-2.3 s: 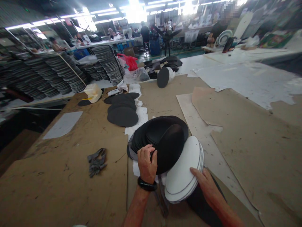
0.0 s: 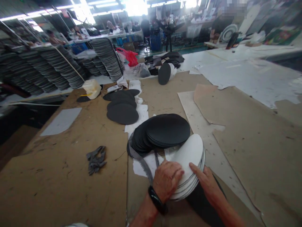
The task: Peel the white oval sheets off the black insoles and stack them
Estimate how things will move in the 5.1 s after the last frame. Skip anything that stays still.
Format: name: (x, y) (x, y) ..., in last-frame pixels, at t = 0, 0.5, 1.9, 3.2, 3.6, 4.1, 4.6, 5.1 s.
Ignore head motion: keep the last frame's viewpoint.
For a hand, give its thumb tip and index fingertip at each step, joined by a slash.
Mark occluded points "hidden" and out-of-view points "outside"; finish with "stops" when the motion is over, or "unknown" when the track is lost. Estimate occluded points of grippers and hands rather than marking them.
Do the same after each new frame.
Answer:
stack of white-faced oval pieces: (188, 169) (184, 167) (184, 166) (186, 163) (186, 163) (185, 163) (185, 162) (185, 165)
left hand: (179, 168)/(181, 164) (153, 123)/(152, 119) (153, 130)/(149, 125) (155, 123)/(153, 118) (158, 123)/(158, 119) (158, 122)/(158, 119) (160, 123)/(161, 118) (165, 126)/(165, 126)
right hand: (190, 163)/(186, 167) (191, 161)/(186, 164) (193, 161)/(189, 162) (194, 160)/(189, 161) (194, 159)/(188, 160) (194, 159)/(189, 160) (194, 159)/(191, 161) (194, 160)/(188, 160)

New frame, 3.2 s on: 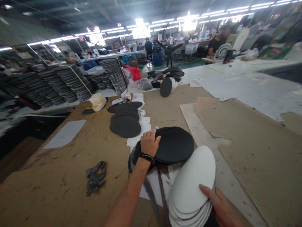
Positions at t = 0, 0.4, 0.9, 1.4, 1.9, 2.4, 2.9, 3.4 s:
stack of white-faced oval pieces: (193, 185) (193, 185) (192, 185) (192, 184) (192, 187) (198, 191) (209, 195) outside
black and white oval piece: hidden hidden hidden (176, 144) (178, 149) (194, 159) (207, 183) hidden
left hand: (159, 137)/(157, 132) (161, 137)/(161, 133) (162, 136)/(162, 134) (164, 137)/(165, 132) (169, 141)/(169, 142) (188, 177)/(190, 178) (193, 206)/(197, 210) outside/(199, 201)
right hand: (202, 182)/(197, 182) (201, 181)/(196, 181) (201, 181)/(196, 181) (202, 181)/(198, 183) (201, 181)/(195, 181) (208, 182)/(197, 183) (216, 188)/(214, 183) outside

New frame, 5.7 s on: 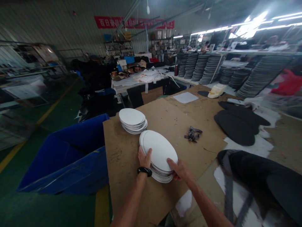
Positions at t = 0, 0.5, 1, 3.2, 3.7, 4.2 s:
gray fabric strip: (230, 202) (230, 202) (230, 202) hidden hidden (239, 193)
right hand: (168, 158)/(170, 168) outside outside outside unknown

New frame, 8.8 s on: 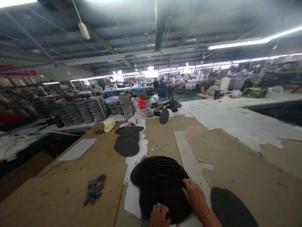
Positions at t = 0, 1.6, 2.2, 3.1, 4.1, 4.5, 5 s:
black and white oval piece: hidden (173, 226) outside outside hidden hidden hidden
right hand: (186, 187)/(183, 182) outside/(183, 225) outside outside/(176, 222) outside outside outside

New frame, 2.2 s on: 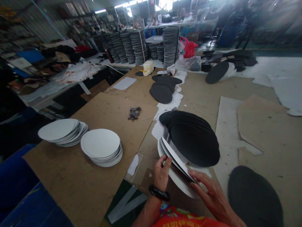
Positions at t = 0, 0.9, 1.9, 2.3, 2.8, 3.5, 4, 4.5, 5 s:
stack of white-faced oval pieces: (176, 173) (177, 170) (179, 176) (178, 176) (176, 174) (175, 166) (176, 168) (177, 174) (175, 168)
black and white oval piece: (178, 161) (178, 168) hidden hidden hidden hidden hidden hidden hidden
black and white oval piece: hidden hidden (176, 153) (174, 152) (175, 153) (176, 162) hidden hidden hidden
black and white oval piece: hidden hidden hidden hidden hidden (192, 144) (192, 150) (174, 153) (175, 166)
left hand: (171, 158)/(172, 157) (165, 159)/(153, 150) (173, 157)/(170, 157) (172, 156)/(170, 158) (168, 154)/(163, 149) (164, 157)/(155, 145) (167, 156)/(165, 150) (170, 155)/(168, 155) (162, 158)/(156, 147)
right hand: (194, 186)/(189, 173) (193, 169)/(191, 161) (190, 172)/(192, 173) (186, 173)/(182, 163) (185, 174)/(182, 162) (205, 143)/(209, 139) (207, 151)/(209, 156) (182, 174)/(179, 173) (204, 141)/(208, 135)

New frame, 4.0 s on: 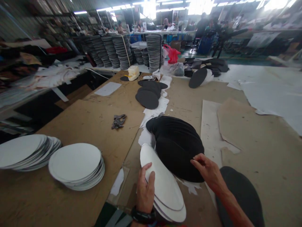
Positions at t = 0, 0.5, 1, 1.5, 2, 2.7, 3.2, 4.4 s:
stack of white-faced oval pieces: (163, 184) (164, 193) (163, 183) (164, 182) (163, 193) (164, 193) (162, 194) (163, 192)
black and white oval piece: (180, 160) (162, 165) (164, 180) hidden hidden hidden hidden hidden
black and white oval piece: hidden hidden (180, 150) (182, 156) (169, 171) (168, 170) (172, 171) (164, 167)
left hand: (153, 171)/(151, 163) (156, 170)/(155, 169) (149, 174)/(142, 160) (150, 174)/(145, 160) (156, 171)/(154, 166) (156, 169)/(156, 166) (152, 169)/(155, 169) (154, 167)/(151, 166)
right hand: (193, 160)/(196, 165) (169, 190)/(167, 188) (191, 147)/(194, 141) (191, 149)/(195, 152) (178, 194)/(174, 178) (174, 192)/(171, 174) (180, 174)/(175, 166) (176, 183)/(171, 181)

